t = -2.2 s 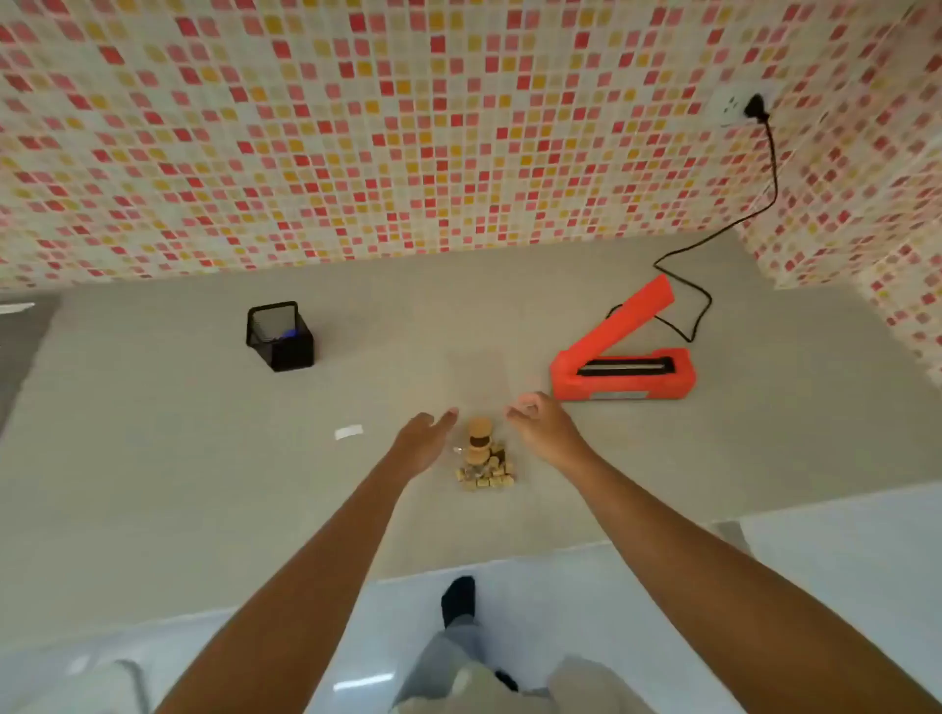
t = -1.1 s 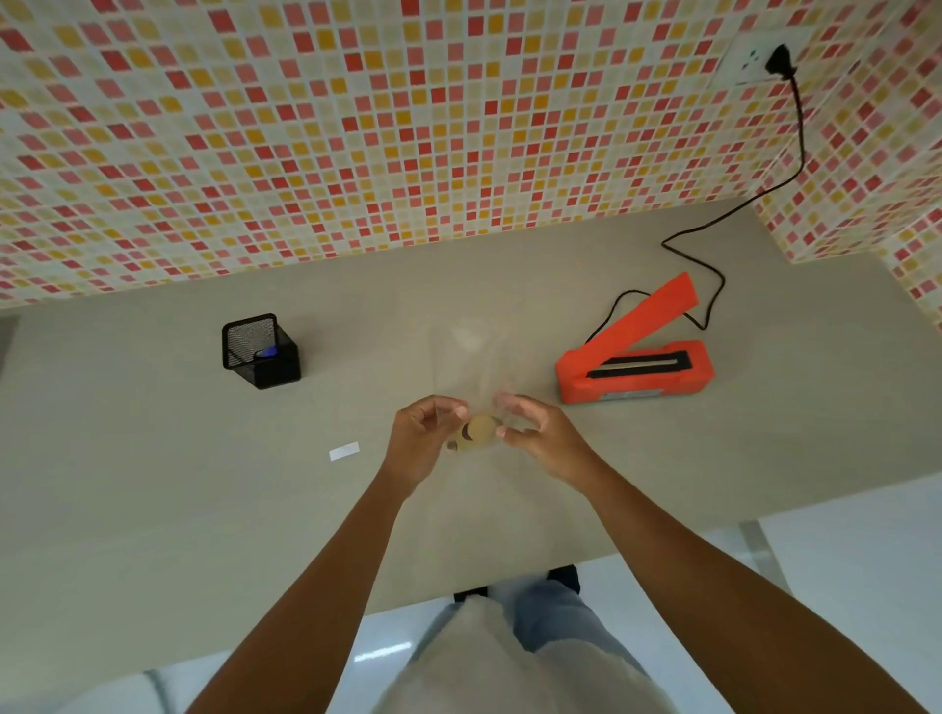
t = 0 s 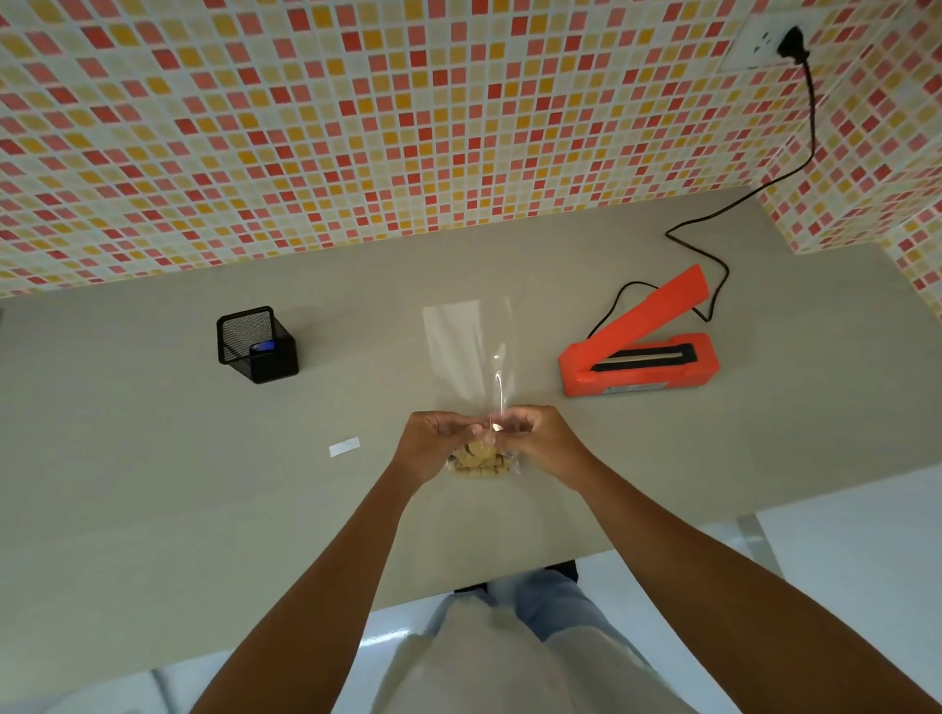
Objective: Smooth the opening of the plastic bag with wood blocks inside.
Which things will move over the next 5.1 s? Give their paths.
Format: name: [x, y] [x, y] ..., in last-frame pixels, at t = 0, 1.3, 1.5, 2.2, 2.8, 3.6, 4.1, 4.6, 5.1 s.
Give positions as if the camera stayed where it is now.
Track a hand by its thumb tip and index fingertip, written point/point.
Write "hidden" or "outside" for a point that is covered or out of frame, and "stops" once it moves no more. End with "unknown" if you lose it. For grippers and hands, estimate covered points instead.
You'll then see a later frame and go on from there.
clear plastic bag with wood blocks: [478, 400] [473, 430] [472, 430] [466, 433] [467, 426] stops
left hand: [479, 431]/[482, 424] [464, 451]/[444, 453] [462, 458]/[435, 456] [448, 461]/[447, 453] [479, 461]/[476, 468] [487, 480]/[474, 455] [491, 477]/[471, 463] stops
right hand: [488, 440]/[488, 425] [485, 454]/[506, 465] [486, 457]/[499, 456] [487, 447]/[482, 441] [484, 405]/[460, 432] [448, 388]/[424, 425] [464, 312]/[438, 336] [455, 381]/[426, 414] [475, 323]/[443, 351]

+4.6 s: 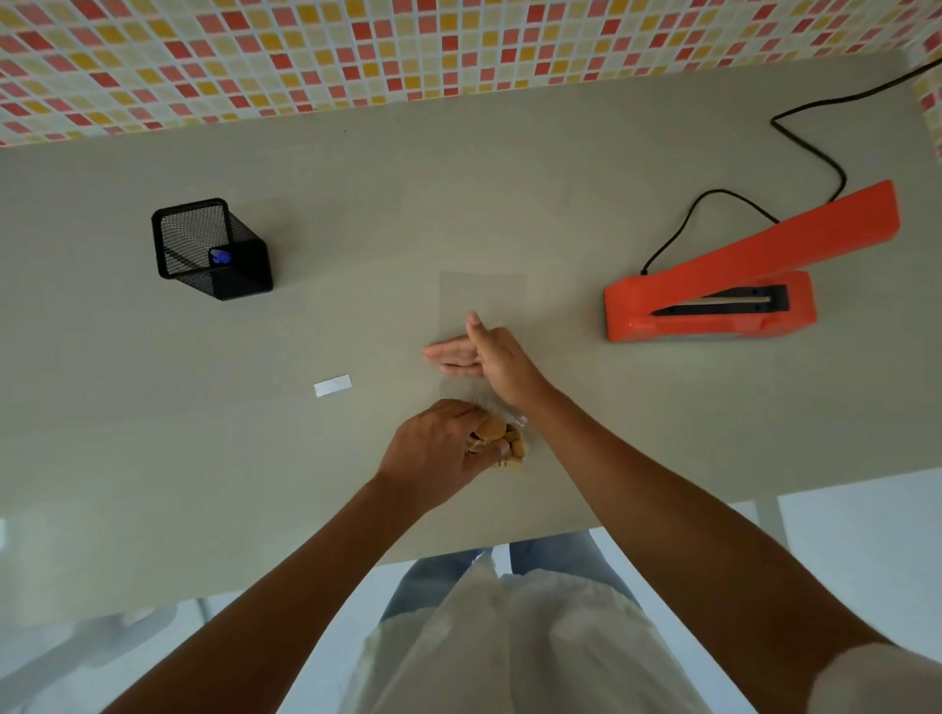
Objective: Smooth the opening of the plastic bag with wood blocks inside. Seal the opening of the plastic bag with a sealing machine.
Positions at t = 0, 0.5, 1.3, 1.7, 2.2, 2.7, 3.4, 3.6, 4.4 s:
clear plastic bag with wood blocks: [484, 380] [484, 374] [489, 380] [491, 381] [487, 377] [507, 378] [662, 438] [702, 432] [734, 420]
left hand: [503, 444]/[485, 423] [502, 443]/[483, 424] [481, 408]/[486, 387] [482, 407]/[485, 389] [461, 342]/[458, 340] [480, 348]/[491, 346] [632, 423]/[642, 429] [677, 418]/[683, 419] [705, 377]/[709, 376]
right hand: [472, 318]/[432, 354] [502, 239]/[457, 272] [521, 369]/[537, 352] [512, 339]/[511, 345] [517, 335]/[515, 338] [547, 356]/[544, 360] [709, 446]/[702, 447] [750, 445]/[742, 442] [774, 373]/[762, 381]

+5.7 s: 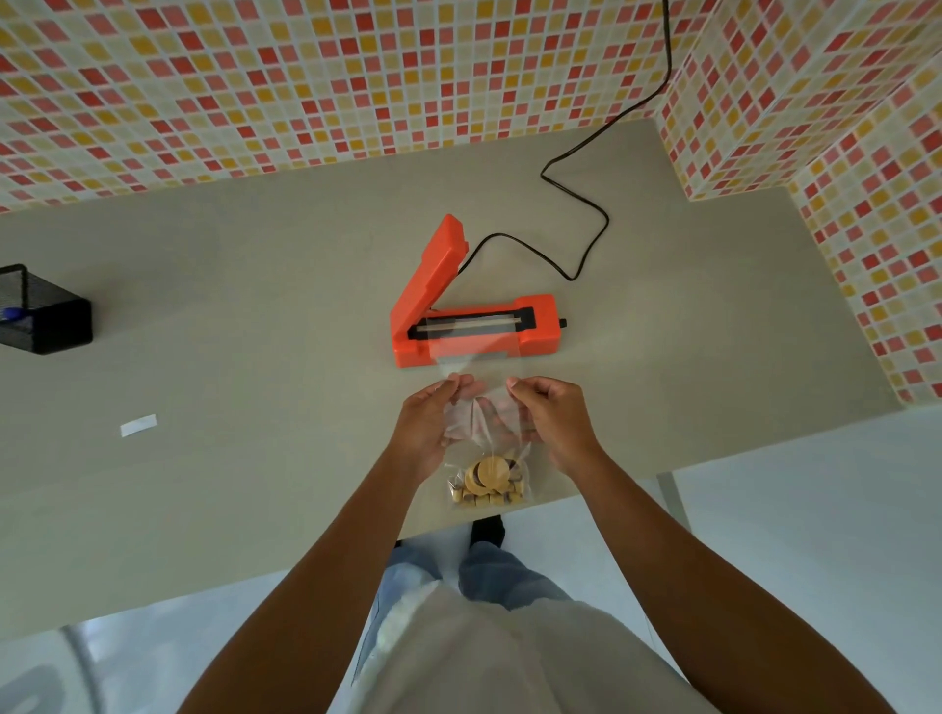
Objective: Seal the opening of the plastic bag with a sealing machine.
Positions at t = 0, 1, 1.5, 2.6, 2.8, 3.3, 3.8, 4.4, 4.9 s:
right hand: [508, 381]/[505, 398] [513, 374]/[507, 393] [512, 375]/[507, 394] [522, 364]/[521, 382] [521, 362]/[520, 384] [472, 201]/[485, 226] [470, 223]/[480, 224] [512, 250]/[520, 253] [535, 276]/[542, 279]

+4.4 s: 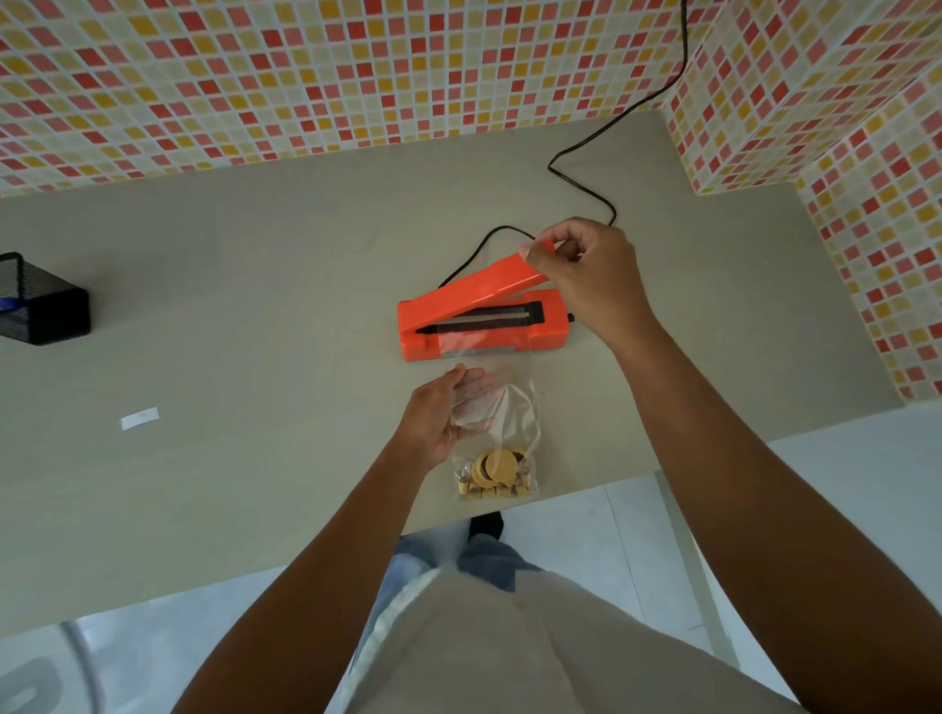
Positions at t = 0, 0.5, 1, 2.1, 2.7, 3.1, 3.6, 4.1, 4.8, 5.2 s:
clear plastic bag with wood blocks: [493, 412] [493, 413] [493, 413] [491, 410] [491, 411] [491, 410] [493, 412] [498, 404] [410, 425] [261, 405]
left hand: [463, 372]/[486, 375] [465, 372]/[487, 377] [465, 372]/[487, 378] [464, 372]/[486, 378] [463, 372]/[484, 377] [463, 371]/[485, 376] [464, 370]/[486, 374] [474, 367]/[495, 373] [374, 398]/[397, 398] [227, 378]/[253, 377]
right hand: [527, 244]/[534, 247] [547, 270]/[553, 273] [547, 286]/[555, 290] [546, 291]/[563, 309] [546, 291]/[563, 308] [544, 260]/[562, 276] [571, 253]/[550, 284] [530, 367]/[524, 384] [439, 402]/[432, 389] [296, 375]/[287, 371]

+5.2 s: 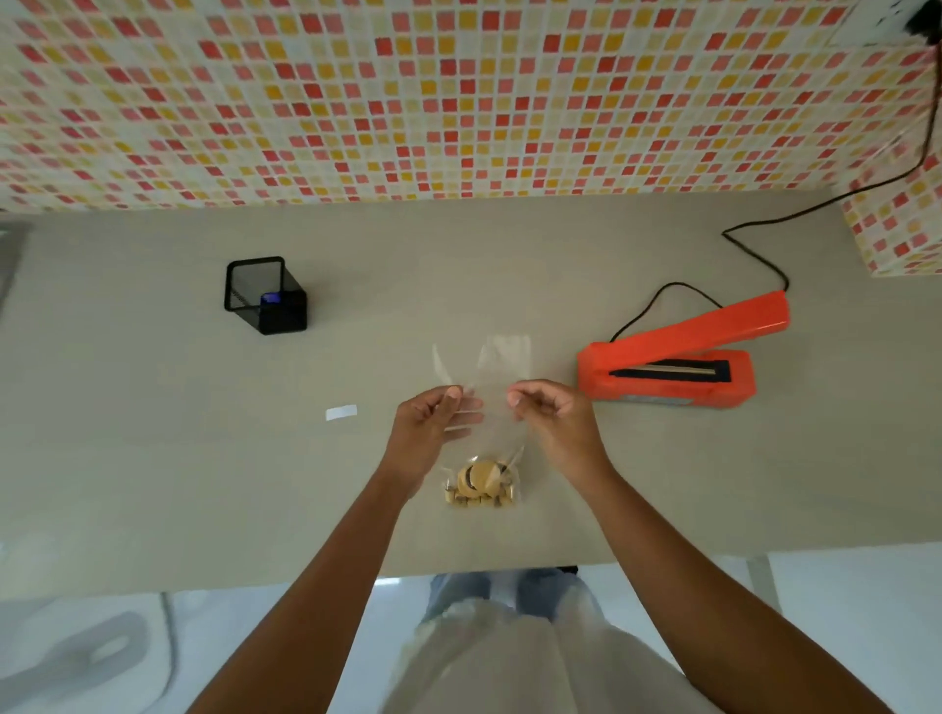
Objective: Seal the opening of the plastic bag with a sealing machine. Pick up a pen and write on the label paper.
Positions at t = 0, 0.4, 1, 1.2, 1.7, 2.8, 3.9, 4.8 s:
clear plastic bag with wood blocks: [483, 421] [455, 416] [460, 389] [461, 390] [461, 390] [453, 392] stops
blue marker pen: [271, 299] [271, 299] [271, 299] [271, 299] [271, 299] [276, 295] [362, 333] [426, 328]
small blue pen cap: hidden hidden hidden hidden hidden hidden [259, 351] [302, 352]
left hand: [456, 392]/[473, 394] [427, 372]/[434, 376] [431, 345]/[434, 346] [432, 348]/[428, 353] [432, 366]/[417, 350] [264, 297]/[273, 283] [309, 359]/[301, 366] [320, 365]/[320, 369]
right hand: [512, 399]/[508, 394] [481, 372]/[480, 369] [483, 352]/[489, 358] [484, 356]/[494, 353] [480, 367]/[492, 354] [319, 331]/[319, 330] [335, 331]/[329, 344] [409, 318]/[402, 330]

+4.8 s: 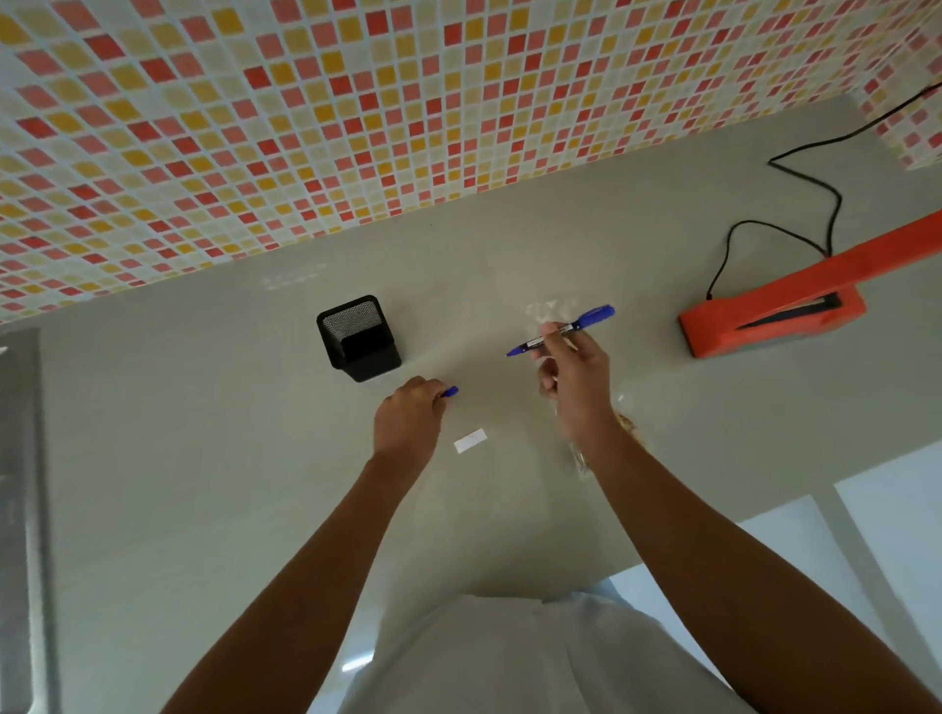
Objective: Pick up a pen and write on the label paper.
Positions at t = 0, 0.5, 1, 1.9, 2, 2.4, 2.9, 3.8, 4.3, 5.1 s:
blue marker pen: [559, 331] [539, 360] [531, 386] [519, 421] [511, 422] [528, 405] [531, 411] [517, 412] stops
small blue pen cap: [449, 392] [445, 379] [405, 349] stops
left hand: [441, 398]/[438, 402] [458, 412]/[453, 406] [480, 440]/[482, 440] [468, 461]/[460, 460] [465, 458]/[458, 470] [466, 463]/[465, 452] [475, 443]/[475, 444] stops
right hand: [546, 326]/[542, 340] [524, 358]/[515, 352] [516, 386]/[509, 380] [484, 399]/[479, 424] [481, 401]/[473, 427] [507, 383]/[496, 411] [503, 387]/[490, 416] [492, 398]/[500, 438] stops

